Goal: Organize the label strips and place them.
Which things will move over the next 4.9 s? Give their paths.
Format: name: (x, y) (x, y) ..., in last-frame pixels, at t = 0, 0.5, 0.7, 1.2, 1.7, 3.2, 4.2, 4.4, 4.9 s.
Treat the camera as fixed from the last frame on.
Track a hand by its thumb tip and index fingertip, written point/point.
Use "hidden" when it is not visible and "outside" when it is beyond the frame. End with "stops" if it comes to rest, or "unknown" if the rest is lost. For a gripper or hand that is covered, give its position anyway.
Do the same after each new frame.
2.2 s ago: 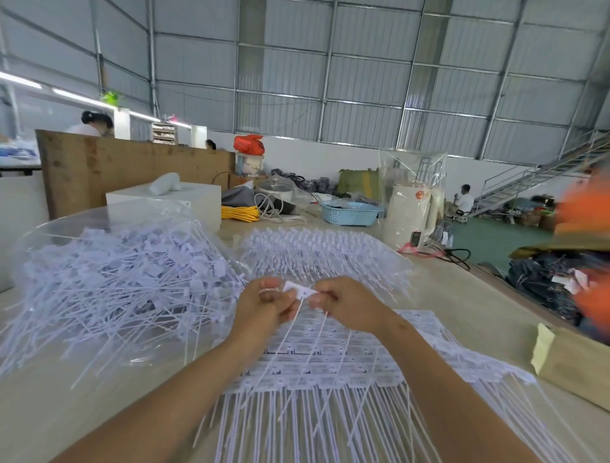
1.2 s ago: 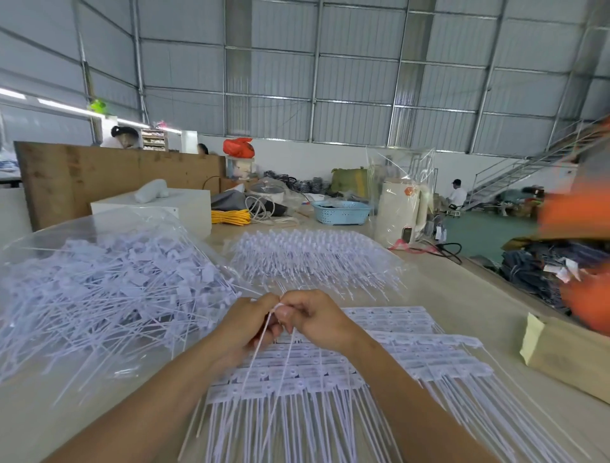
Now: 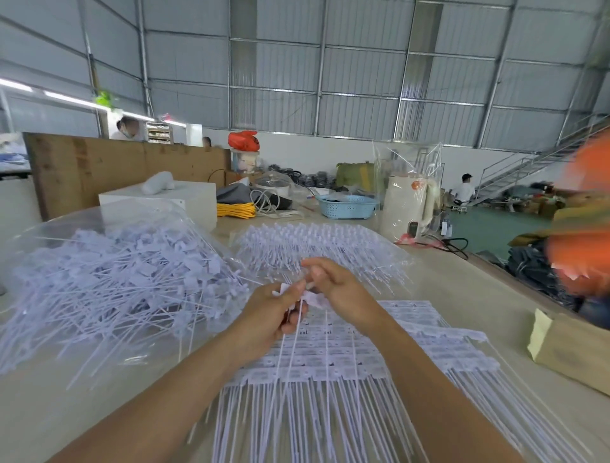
white strip of joined label ties: (398, 325) (401, 322) (404, 314) (384, 315) (397, 322) (395, 313) (335, 285) (354, 319) (374, 327)
bunch of white label ties: (287, 302) (284, 311) (285, 316) (278, 314) (293, 316) (288, 326) (280, 312) (271, 316) (276, 318)
left hand: (304, 279)/(309, 297) (300, 283)/(296, 305) (306, 295)/(304, 308) (297, 285)/(300, 297) (309, 280)/(318, 301) (279, 266)/(320, 298) (275, 270)/(302, 298) (272, 263)/(292, 296) (300, 293)/(291, 306)
right hand: (309, 269)/(297, 270) (298, 301)/(299, 315) (298, 306)/(304, 321) (288, 280)/(292, 298) (305, 288)/(294, 287) (282, 301)/(295, 308) (303, 280)/(307, 289) (314, 310)/(318, 318) (296, 307)/(299, 323)

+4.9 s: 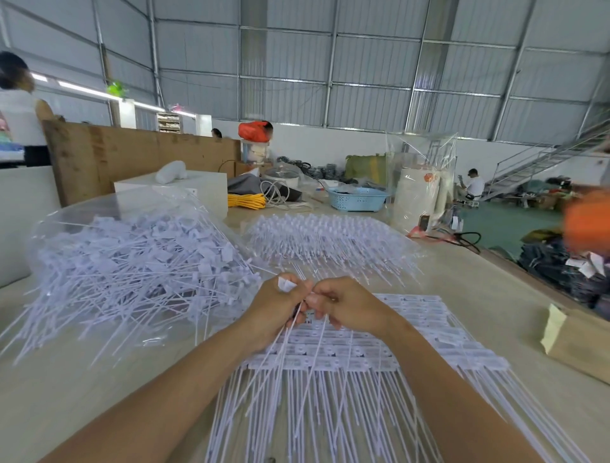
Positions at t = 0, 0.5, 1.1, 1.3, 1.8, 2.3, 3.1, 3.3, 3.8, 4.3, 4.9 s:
white strip of joined label ties: (386, 316) (403, 288) (382, 305) (377, 306) (392, 299) (415, 305) (396, 297) (409, 308) (397, 296) (381, 308) (369, 290)
bunch of white label ties: (290, 304) (294, 299) (303, 302) (301, 295) (300, 301) (277, 254) (161, 217) (164, 227) (175, 253) stops
left hand: (312, 282)/(304, 294) (315, 284)/(305, 283) (300, 250)/(337, 279) (319, 273)/(322, 282) (317, 274)/(322, 287) (288, 222)/(295, 237) (191, 233)/(181, 201) (186, 237)/(182, 206) (363, 261)/(355, 285) (328, 278)/(331, 298) (321, 279)/(313, 291)
right hand: (308, 295)/(311, 311) (318, 294)/(309, 290) (295, 279)/(296, 280) (313, 266)/(303, 257) (313, 286)/(313, 295) (353, 275)/(362, 292) (341, 277)/(355, 293) (338, 276)/(351, 294) (334, 271)/(335, 277) (326, 292)/(334, 311) (316, 287)/(310, 282)

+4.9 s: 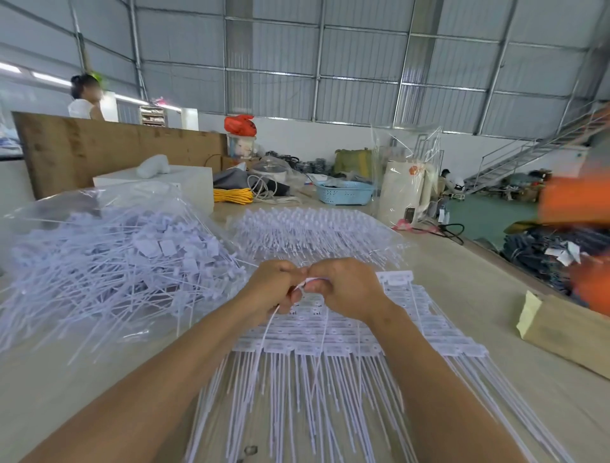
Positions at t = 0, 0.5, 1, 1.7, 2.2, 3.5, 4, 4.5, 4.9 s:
white strip of joined label ties: (353, 281) (404, 269) (363, 288) (365, 289) (394, 261) (392, 278) (357, 268) (428, 211) (340, 281)
bunch of white label ties: hidden (276, 279) (303, 299) (296, 293) (291, 290) (296, 284) (310, 291) (303, 288) (306, 292)
left hand: (306, 271)/(298, 283) (288, 267)/(287, 275) (324, 263)/(325, 283) (313, 266)/(308, 284) (296, 263)/(300, 272) (312, 262)/(302, 270) (316, 267)/(326, 274) (309, 268)/(319, 272) (314, 251)/(324, 278)
right hand: (301, 279)/(294, 275) (357, 247)/(365, 264) (316, 276)/(306, 262) (314, 288)/(319, 291) (343, 243)/(349, 252) (363, 260)/(364, 277) (329, 257)/(325, 264) (426, 201)/(426, 183) (317, 285)/(310, 276)

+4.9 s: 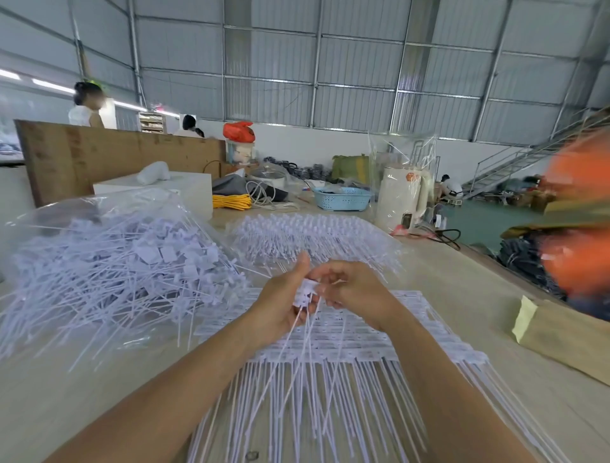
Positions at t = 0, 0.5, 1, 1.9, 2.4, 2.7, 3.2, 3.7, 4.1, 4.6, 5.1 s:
white strip of joined label ties: (338, 286) (336, 293) (334, 296) (321, 300) (318, 298) (341, 296) (341, 258) hidden hidden hidden hidden
bunch of white label ties: (305, 297) (299, 297) (298, 297) (288, 306) (281, 307) (287, 307) (319, 280) (341, 249) (218, 233) (159, 235) hidden
left hand: (313, 257)/(322, 283) (318, 279)/(309, 293) (316, 281)/(308, 295) (313, 297)/(303, 298) (311, 297)/(305, 298) (315, 293)/(303, 297) (329, 261)/(334, 265) (361, 242)/(365, 243) (222, 243)/(217, 225) (157, 257)/(171, 240) (158, 229)/(137, 222)
right hand: (316, 290)/(309, 282) (312, 291)/(323, 310) (315, 295)/(323, 308) (316, 301)/(314, 309) (313, 298)/(315, 310) (330, 296)/(328, 309) (323, 250)/(315, 260) (348, 210)/(331, 212) (290, 239)/(283, 217) (223, 288)/(229, 279) (241, 294)/(232, 277)

